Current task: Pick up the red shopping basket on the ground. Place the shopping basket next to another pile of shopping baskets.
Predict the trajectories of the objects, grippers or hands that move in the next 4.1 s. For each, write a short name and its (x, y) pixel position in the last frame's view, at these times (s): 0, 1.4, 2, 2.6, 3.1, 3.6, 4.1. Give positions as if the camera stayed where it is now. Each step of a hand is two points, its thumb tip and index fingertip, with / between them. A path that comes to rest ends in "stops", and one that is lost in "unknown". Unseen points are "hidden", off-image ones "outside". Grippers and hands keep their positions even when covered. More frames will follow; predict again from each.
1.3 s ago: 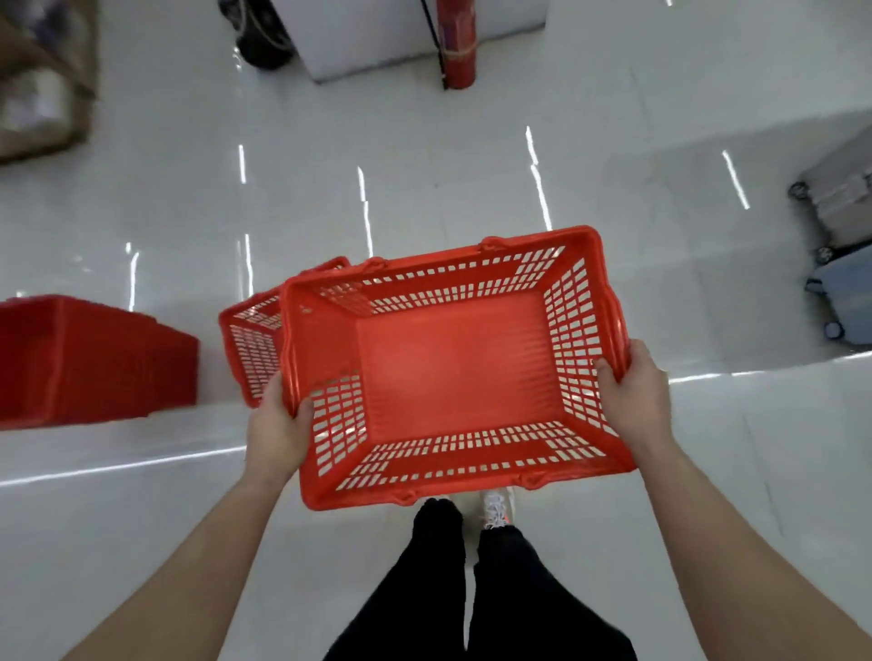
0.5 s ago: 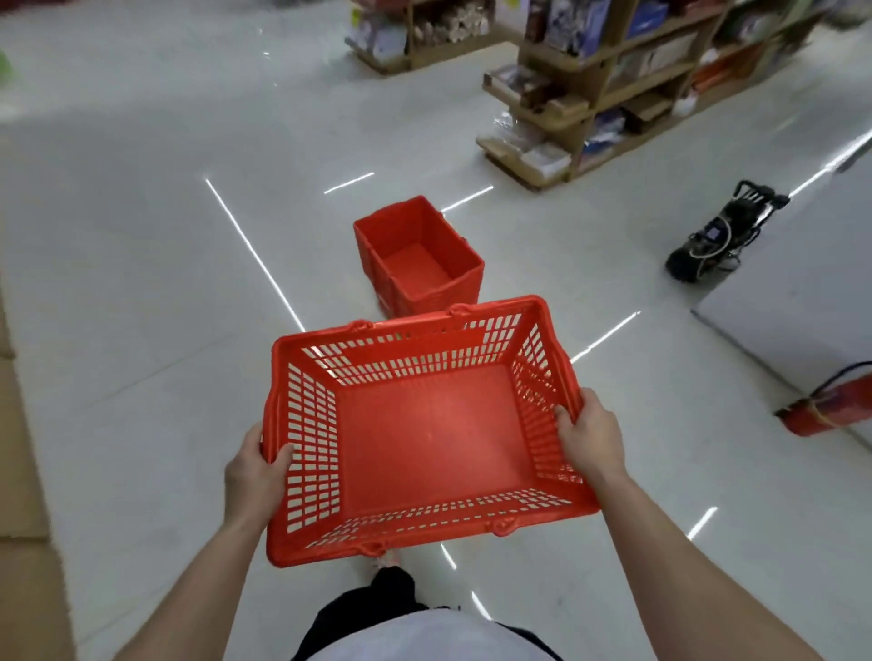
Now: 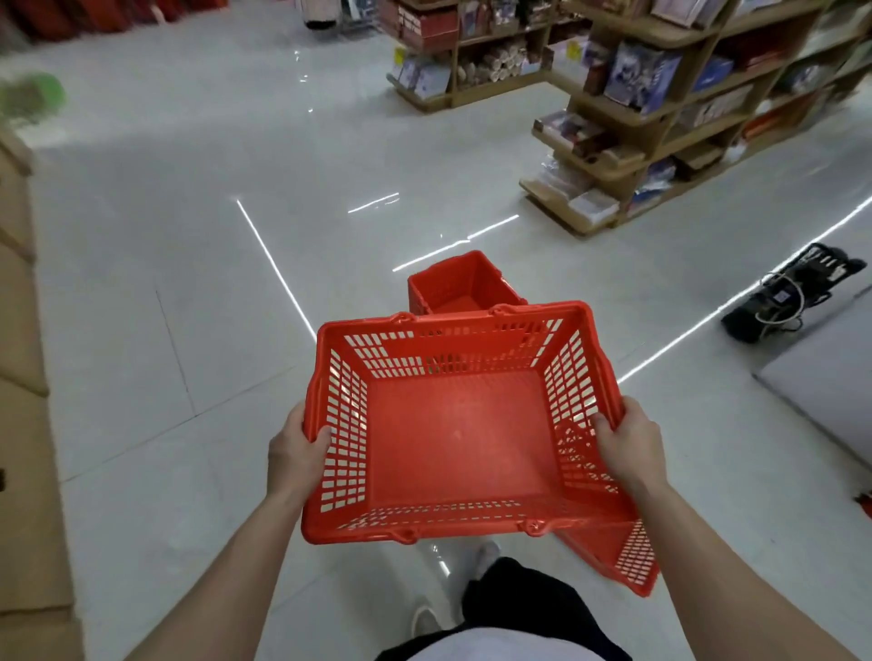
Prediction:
red shopping basket: (463, 425) (475, 293) (477, 303) (477, 303) (477, 303) (477, 303) hidden
red shopping basket: (610, 525) (610, 525) (610, 525) (610, 525) (610, 525) (610, 525) (599, 494)
left hand: (333, 416)/(318, 399) (449, 220)/(449, 215) (475, 260)/(481, 250) (542, 337)/(561, 322) (602, 373)/(607, 357) (589, 401)/(579, 388) (562, 452)/(556, 437)
right hand: (599, 413)/(609, 405) (517, 304)/(523, 309) (512, 326)/(530, 343) (590, 460)/(629, 500) (665, 480)/(699, 510) (666, 492)/(688, 506) (655, 533)/(675, 542)

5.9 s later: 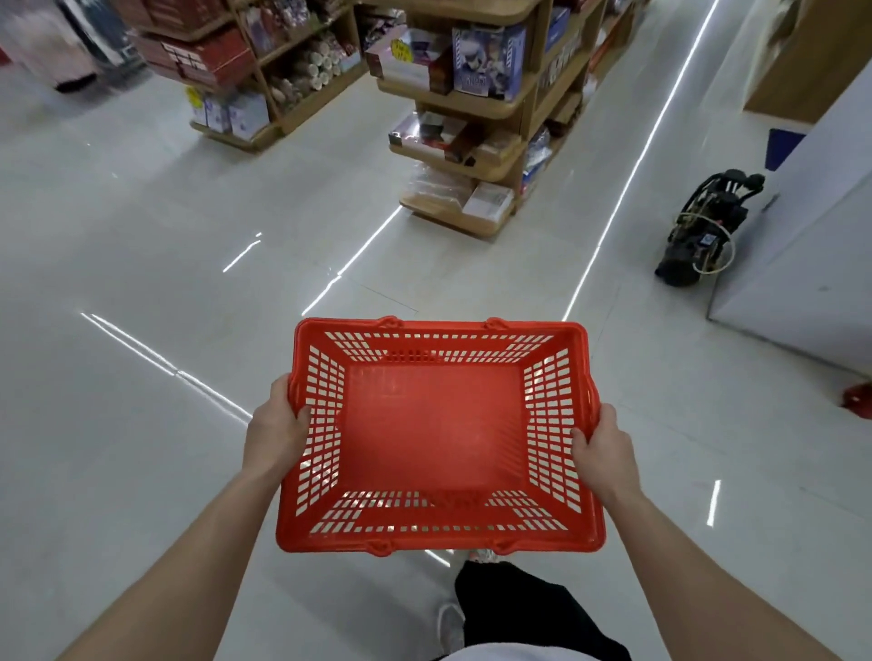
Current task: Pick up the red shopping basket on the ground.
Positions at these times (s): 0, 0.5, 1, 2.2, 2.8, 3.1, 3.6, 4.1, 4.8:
red shopping basket: (440, 433) (435, 400) (420, 396) (426, 417) (456, 416) (521, 406) (633, 373) (734, 330) (845, 306)
stack of red shopping baskets: hidden hidden hidden (437, 434) (471, 430) (527, 423) (618, 394) (707, 360) (797, 338)
left hand: (316, 395)/(298, 377) (344, 344)/(335, 329) (364, 330)/(364, 319) (355, 436)/(349, 397) (392, 429)/(385, 387) (461, 410)/(453, 370) (569, 375)/(562, 339) (671, 331)/(660, 298) (783, 318)/(761, 286)
right hand: (576, 425)/(588, 414) (549, 424)/(558, 420) (504, 456)/(517, 454) (432, 487)/(487, 486) (465, 483)/(519, 488) (535, 470)/(589, 482) (650, 431)/(708, 443) (756, 381)/(812, 394) outside

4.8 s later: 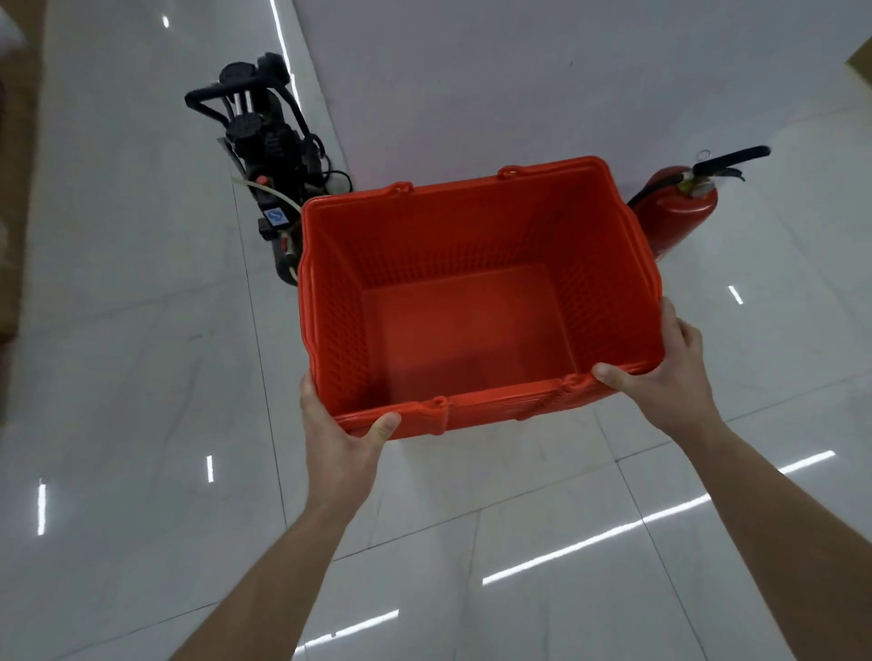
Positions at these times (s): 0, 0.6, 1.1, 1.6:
red shopping basket: (477, 300) (516, 226) (538, 230) (535, 224)
stack of red shopping baskets: (477, 324) (516, 243) (543, 245) (539, 243)
left hand: (399, 410)/(317, 363) (448, 347)/(370, 299) (469, 339)/(392, 301) (476, 326)/(390, 297)
right hand: (594, 366)/(664, 291) (623, 286)/(681, 212) (643, 294)/(702, 227) (645, 277)/(703, 216)

